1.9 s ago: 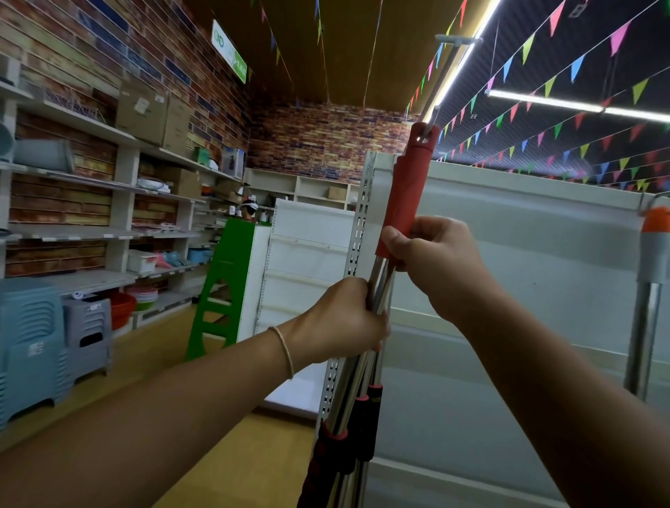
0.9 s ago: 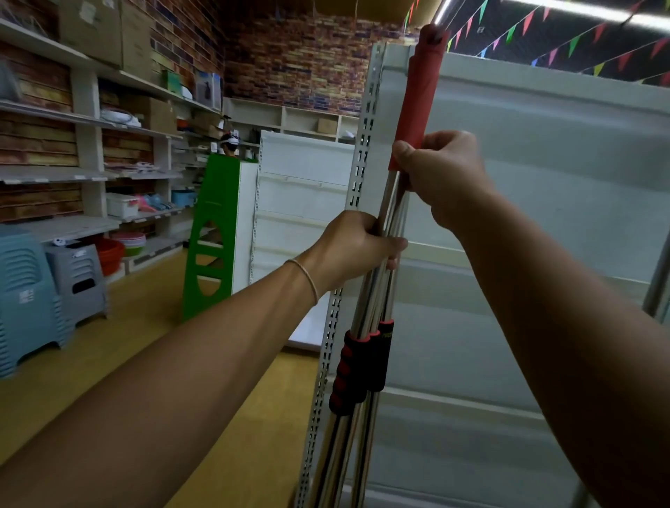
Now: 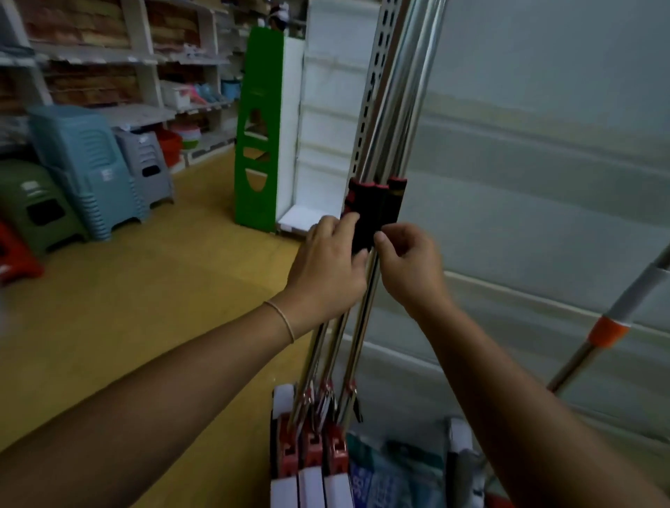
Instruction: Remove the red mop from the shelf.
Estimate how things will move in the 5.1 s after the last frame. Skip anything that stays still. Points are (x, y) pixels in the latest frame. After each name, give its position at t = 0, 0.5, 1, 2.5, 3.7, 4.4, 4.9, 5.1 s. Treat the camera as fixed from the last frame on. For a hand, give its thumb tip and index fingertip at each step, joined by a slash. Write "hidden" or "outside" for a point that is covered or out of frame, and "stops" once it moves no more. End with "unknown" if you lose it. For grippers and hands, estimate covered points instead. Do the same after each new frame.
red sponge mop: (370, 288) (373, 297) (366, 303) (355, 341) (359, 361) (355, 349) (358, 340) (355, 336)
red sponge mop: (351, 288) (345, 300) (345, 300) (336, 343) (309, 365) (287, 368) (284, 359) (288, 357)
red sponge mop: (333, 288) (330, 302) (324, 304) (306, 342) (273, 362) (253, 366) (243, 356) (246, 354)
left hand: (365, 250)/(356, 215) (327, 370)/(314, 336) (306, 400)/(299, 371) (328, 390)/(333, 376) (299, 416)/(305, 405) (274, 431)/(281, 422) (267, 429)/(272, 423) (270, 430)/(278, 423)
right hand: (379, 230)/(377, 229) (366, 333)/(364, 329) (351, 390)/(352, 387) (349, 394)/(343, 377) (348, 411)/(347, 398) (334, 393)/(340, 384) (335, 371)/(348, 365) (332, 365)/(347, 360)

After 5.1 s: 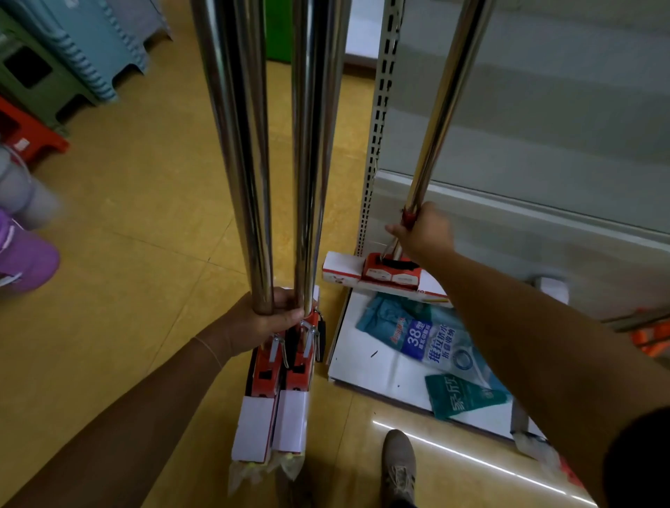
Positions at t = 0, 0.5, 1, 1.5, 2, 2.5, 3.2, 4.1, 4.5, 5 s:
red sponge mop: (422, 180) (436, 175) (416, 256) stops
red sponge mop: (309, 215) (330, 216) (363, 215) (385, 207) (437, 182) (419, 164) (413, 286) stops
red sponge mop: (253, 215) (275, 215) (316, 215) (288, 207) (264, 212) (273, 207) (304, 233) (395, 201) (412, 183) (406, 165)
left hand: (304, 314)/(316, 302) (322, 315)/(332, 307) (358, 313)/(369, 307) (334, 303)/(330, 314) (307, 311)/(292, 328) (310, 317)/(296, 331) (350, 338)/(333, 351) (396, 267)/(385, 287) (418, 242)/(394, 245) (411, 212)/(388, 216)
right hand: (388, 224)/(408, 215) (411, 214)/(428, 209) (355, 347)/(341, 306) (364, 340)/(367, 312) (373, 287)/(395, 281) (364, 254)/(381, 251) (324, 378)/(321, 348) (362, 327)/(369, 348) (381, 321)/(381, 323) (375, 305)/(376, 301)

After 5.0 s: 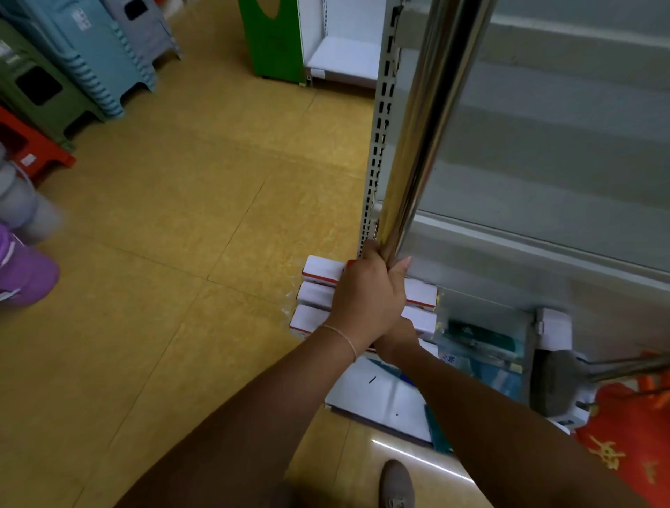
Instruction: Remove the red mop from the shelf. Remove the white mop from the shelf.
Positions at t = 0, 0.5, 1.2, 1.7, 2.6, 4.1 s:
red sponge mop: (403, 204) (395, 186) (395, 160) (450, 101) (456, 192) (456, 192)
white and orange mop: (623, 370) (623, 370) (623, 370) (623, 370) (623, 370) outside
left hand: (407, 254)/(384, 256) (402, 239)/(383, 239) (394, 256)/(353, 248) (474, 243)/(440, 238) outside outside
right hand: (371, 337)/(373, 333) (370, 316)/(374, 329) (386, 312)/(375, 301) (486, 280)/(477, 242) outside outside

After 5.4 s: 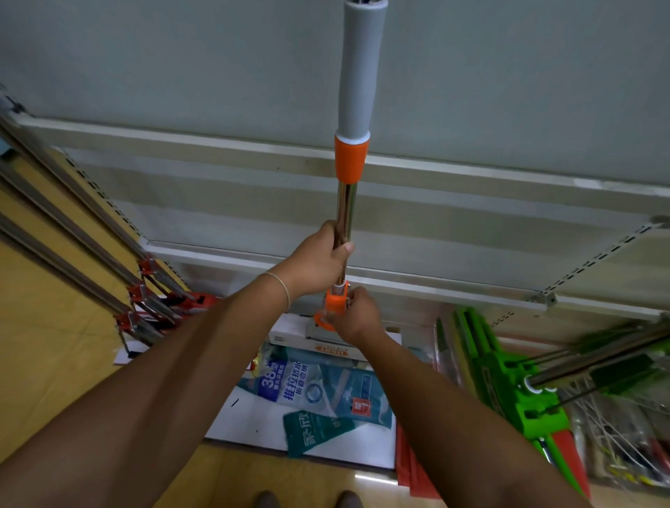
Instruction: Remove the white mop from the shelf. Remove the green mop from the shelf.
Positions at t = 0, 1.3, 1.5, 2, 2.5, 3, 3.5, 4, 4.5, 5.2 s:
white and orange mop: (348, 199) (364, 146) stops
green sponge mop: (591, 361) (591, 361) (591, 361) (591, 361) outside (610, 211) (592, 231) (613, 245) (583, 242) (576, 244)
green sponge mop: (626, 375) (626, 375) (626, 375) (626, 375) outside outside outside outside outside outside
left hand: (352, 242)/(348, 240) (483, 268)/(451, 203) (547, 336)/(512, 254) outside outside outside/(655, 314) (663, 343)/(641, 343) outside (658, 394)/(626, 407) (642, 385)/(618, 396)
right hand: (321, 310)/(339, 302) (552, 252)/(602, 194) (648, 324)/outside outside outside/(661, 315) (642, 369)/(621, 335) (627, 376)/(609, 339) (639, 380)/(635, 354) (614, 369)/(632, 348) (569, 318)/(592, 313)

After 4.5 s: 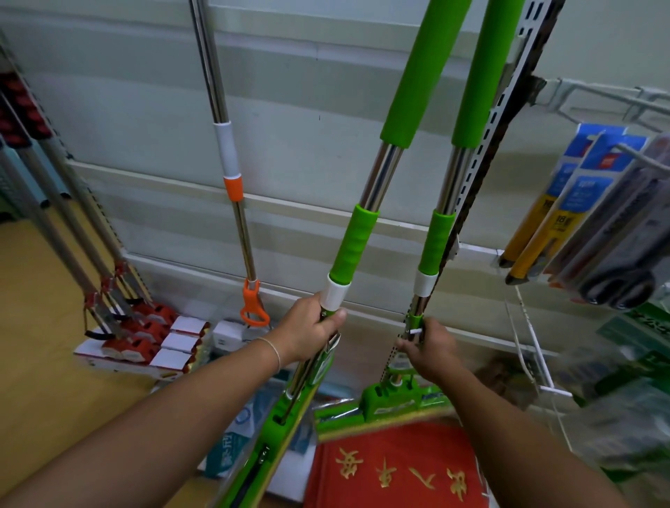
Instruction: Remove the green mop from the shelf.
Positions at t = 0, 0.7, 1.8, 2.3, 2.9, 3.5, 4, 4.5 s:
green sponge mop: (353, 246) (354, 247) (394, 257) (395, 257) (400, 255) (427, 261) (429, 242) (418, 234)
green sponge mop: (437, 243) (423, 229) (436, 225) stops
left hand: (345, 311)/(330, 319) (343, 309)/(331, 315) (396, 323)/(378, 334) (403, 323)/(394, 330) (395, 324)/(391, 329) (415, 333)/(415, 324) (425, 304)/(420, 294) (432, 292)/(411, 257)
right hand: (396, 342)/(414, 331) (378, 310)/(399, 311) (366, 407)/(362, 373) (372, 393)/(370, 361) (357, 388)/(372, 372) (362, 377)/(392, 368) (378, 341)/(401, 329) (375, 327)/(396, 319)

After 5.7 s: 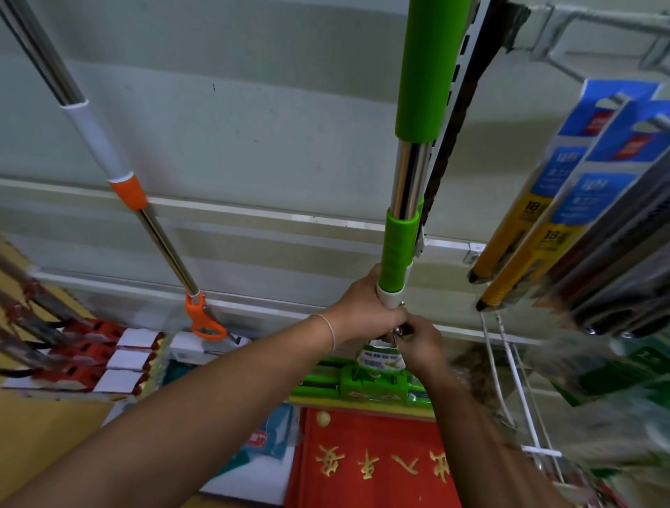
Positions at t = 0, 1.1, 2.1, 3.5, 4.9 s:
green sponge mop: (399, 246) (378, 238) (381, 234) (387, 216) (378, 231)
green sponge mop: (419, 215) (368, 210) (365, 218) (373, 201) (367, 212)
left hand: (404, 310)/(397, 285) (394, 311)/(373, 277) (373, 302)/(370, 256) (388, 245)/(378, 230) (381, 285)/(365, 281)
right hand: (389, 332)/(389, 319) (382, 317)/(368, 316) (373, 316)/(355, 308) (388, 291)/(377, 288) (342, 331)/(362, 324)

